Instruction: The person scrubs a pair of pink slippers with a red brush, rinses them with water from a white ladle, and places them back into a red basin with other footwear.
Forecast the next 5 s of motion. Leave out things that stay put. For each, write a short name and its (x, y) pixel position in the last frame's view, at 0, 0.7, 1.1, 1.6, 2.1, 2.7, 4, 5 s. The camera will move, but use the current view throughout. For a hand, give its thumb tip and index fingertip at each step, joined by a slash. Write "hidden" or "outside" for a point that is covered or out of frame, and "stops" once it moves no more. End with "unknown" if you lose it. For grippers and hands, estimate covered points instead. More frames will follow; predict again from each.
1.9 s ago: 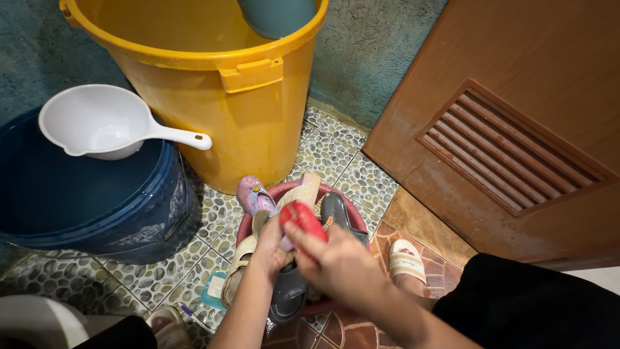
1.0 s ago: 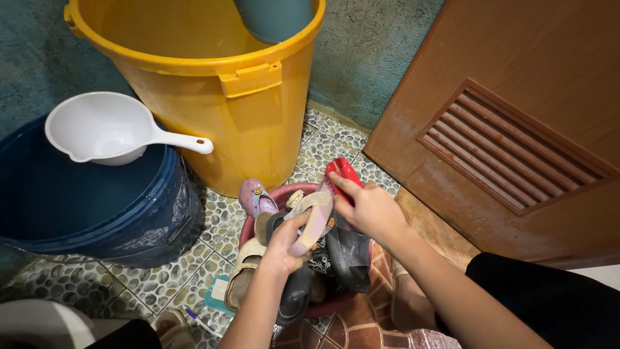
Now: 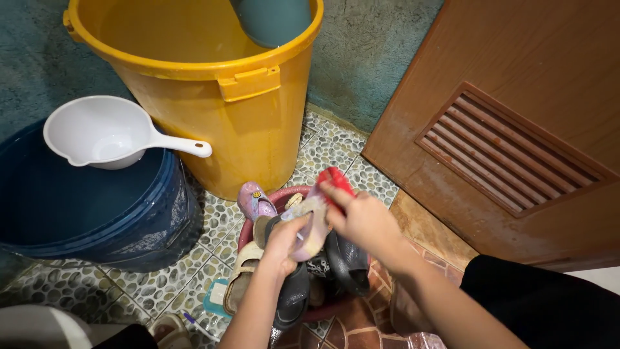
pink flip-flop slipper: (313, 223) (303, 222) (312, 218) (313, 217) (311, 218) (313, 218) (310, 215) (329, 198)
red scrub brush: (335, 189) (317, 203) (339, 174) (344, 173) (336, 172) (342, 173) (342, 181) (370, 216)
left hand: (306, 217)/(315, 215) (303, 214)/(311, 213) (306, 213)/(316, 209) (306, 209)/(317, 209) (304, 211)/(315, 210) (303, 215)/(316, 212) (303, 213)/(311, 210) (300, 209)/(287, 166)
right hand: (328, 212)/(322, 183) (316, 238)/(304, 207) (331, 196)/(326, 168) (332, 190)/(329, 161) (327, 189)/(324, 163) (331, 191)/(327, 161) (328, 200)/(332, 172) (362, 181)/(357, 202)

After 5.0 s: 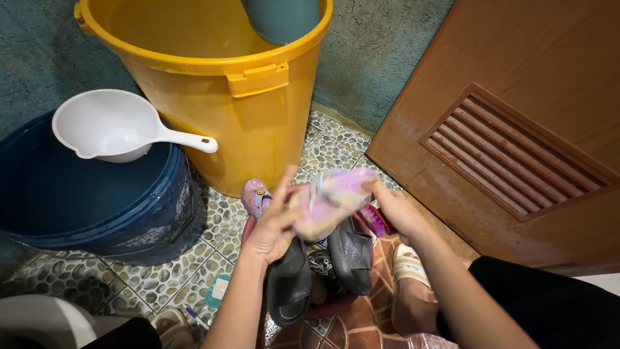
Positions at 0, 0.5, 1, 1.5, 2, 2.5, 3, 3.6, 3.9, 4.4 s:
pink flip-flop slipper: (334, 201) (280, 191) (290, 205) (281, 205) (277, 203) (284, 206) (281, 208) (284, 206) (290, 211) (293, 211)
red scrub brush: (375, 219) (324, 245) (316, 210) (310, 213) (302, 209) (313, 207) (308, 207) (308, 221) (321, 202) (326, 206)
left hand: (305, 211)/(293, 167) (245, 179)/(268, 168) (267, 184)/(301, 186) (256, 183)/(288, 184) (249, 179)/(296, 181) (254, 181)/(280, 180) (252, 185)/(287, 182) (257, 183)/(291, 188) (254, 184)/(285, 179) (262, 185)/(286, 184)
right hand: (368, 184)/(362, 205) (313, 236)/(317, 221) (312, 242)/(304, 203) (307, 250)/(296, 211) (299, 247)/(285, 208) (309, 241)/(297, 206) (304, 243)/(292, 206) (305, 255)/(296, 228) (314, 228)/(306, 205) (321, 236)/(312, 212)

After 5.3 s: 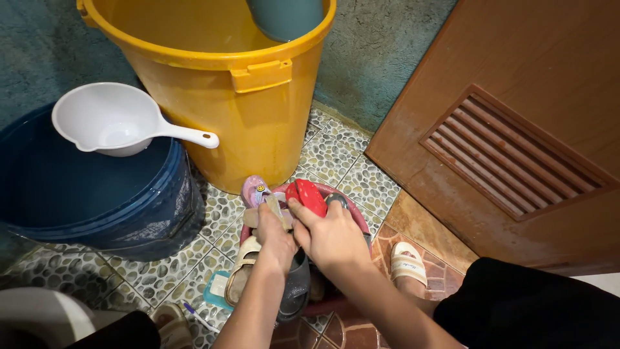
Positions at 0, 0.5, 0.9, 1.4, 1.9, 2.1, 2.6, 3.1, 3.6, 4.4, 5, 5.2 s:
pink flip-flop slipper: (275, 213) (275, 211) (282, 209) (286, 210) (282, 206) (288, 200) (317, 202) (308, 185) (303, 194) (326, 213) (309, 206) (306, 206)
red scrub brush: (307, 199) (309, 201) (320, 207) (323, 213) (332, 224) (346, 210) (351, 198) (313, 217) (321, 196) (358, 169) (330, 183) (324, 194)
left hand: (261, 203)/(274, 202) (266, 199)/(281, 193) (263, 199)/(282, 190) (267, 196)/(282, 191) (240, 183)/(267, 177) (261, 176)/(287, 169) (324, 200)/(319, 183) (285, 179)/(311, 187) (292, 183)/(310, 183) (330, 223)/(330, 197) (290, 186)/(316, 188) (290, 186)/(313, 190)
right hand: (297, 229)/(293, 202) (301, 214)/(298, 200) (321, 209)/(319, 190) (324, 214)/(324, 199) (316, 245)/(322, 211) (333, 224)/(340, 196) (343, 195)/(350, 179) (308, 246)/(300, 216) (312, 220)/(310, 190) (343, 179)/(346, 156) (320, 211)/(319, 180) (315, 221)/(311, 190)

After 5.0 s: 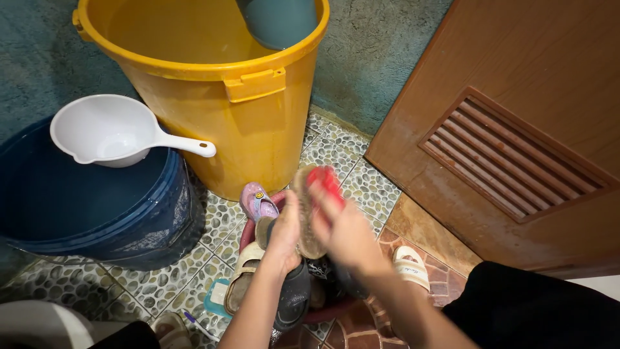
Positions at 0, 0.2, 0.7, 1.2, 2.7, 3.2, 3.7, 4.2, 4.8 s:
pink flip-flop slipper: (306, 213) (304, 214) (295, 204) (292, 200) (286, 203) (286, 203) (295, 202) (298, 199) (302, 186)
red scrub brush: (325, 190) (320, 201) (314, 214) (313, 231) (314, 242) (307, 242) (311, 238) (309, 231) (310, 208)
left hand: (287, 194)/(314, 195) (287, 194)/(311, 197) (277, 194)/(304, 198) (266, 190)/(293, 193) (259, 190)/(289, 189) (263, 190)/(291, 190) (272, 192)/(297, 194) (277, 190)/(305, 191) (284, 189)/(311, 191)
right hand: (316, 218)/(315, 187) (312, 228)/(307, 197) (306, 242)/(300, 210) (305, 259)/(300, 229) (311, 276)/(300, 241) (304, 274)/(291, 242) (305, 267)/(297, 235) (303, 258)/(296, 227) (305, 233)/(299, 203)

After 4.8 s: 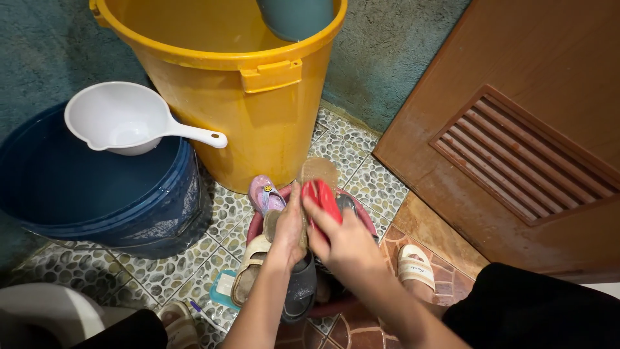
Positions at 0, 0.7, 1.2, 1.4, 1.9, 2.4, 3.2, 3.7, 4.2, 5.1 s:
pink flip-flop slipper: (312, 180) (326, 211) (330, 211) (323, 211) (316, 204) (311, 205) (281, 178) (238, 173) (195, 192) (221, 189)
red scrub brush: (321, 203) (351, 166) (365, 169) (346, 174) (341, 187) (332, 182) (314, 186) (267, 202) (231, 213) (241, 221)
white plastic ladle: (125, 118) (125, 118) (125, 118) (125, 118) (125, 118) (125, 118) (125, 118) (125, 118) (108, 115) (76, 135)
left hand: (294, 182)/(320, 186) (310, 192)/(328, 192) (314, 194)/(330, 192) (309, 191)/(323, 187) (296, 186)/(319, 189) (294, 186)/(318, 185) (280, 179)/(276, 168) (256, 188)/(244, 180) (216, 203)/(203, 197) (230, 207)/(218, 191)
right hand: (315, 228)/(310, 197) (340, 182)/(340, 158) (350, 178)/(352, 156) (334, 194)/(336, 166) (329, 213)/(330, 183) (325, 203)/(324, 175) (327, 191)/(329, 171) (272, 181)/(270, 160) (174, 141)/(169, 120) (153, 159)/(162, 156)

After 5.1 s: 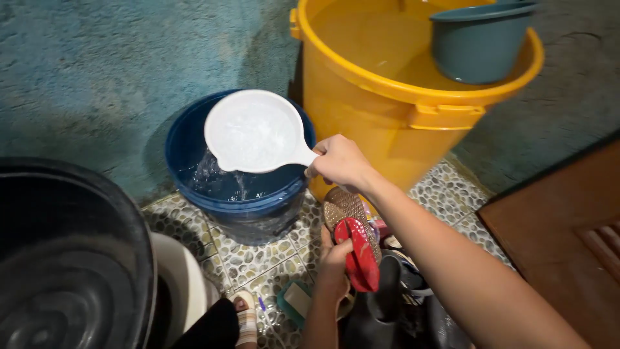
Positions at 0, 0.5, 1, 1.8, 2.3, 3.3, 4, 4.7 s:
pink flip-flop slipper: (345, 213) (407, 242) (419, 243) (459, 241) (443, 264) (452, 248) (449, 260) (463, 260)
red scrub brush: (357, 253) (402, 282) (414, 285) (449, 272) (460, 302) (443, 306) stops
white plastic ladle: (257, 132) (346, 119) (390, 121) (477, 185) (505, 227) (554, 178) (557, 186) (573, 175)
left hand: (353, 237)/(338, 213) (397, 273)/(390, 225) (414, 275)/(394, 235) (455, 256)/(446, 240) (452, 296)/(444, 263) (463, 242)/(452, 224) (470, 243)/(454, 229) (489, 241)/(475, 216)
right hand: (309, 172)/(314, 170) (399, 193)/(396, 184) (439, 205)/(437, 197) (546, 233)/(546, 215) (569, 263)/(571, 250) outside outside outside

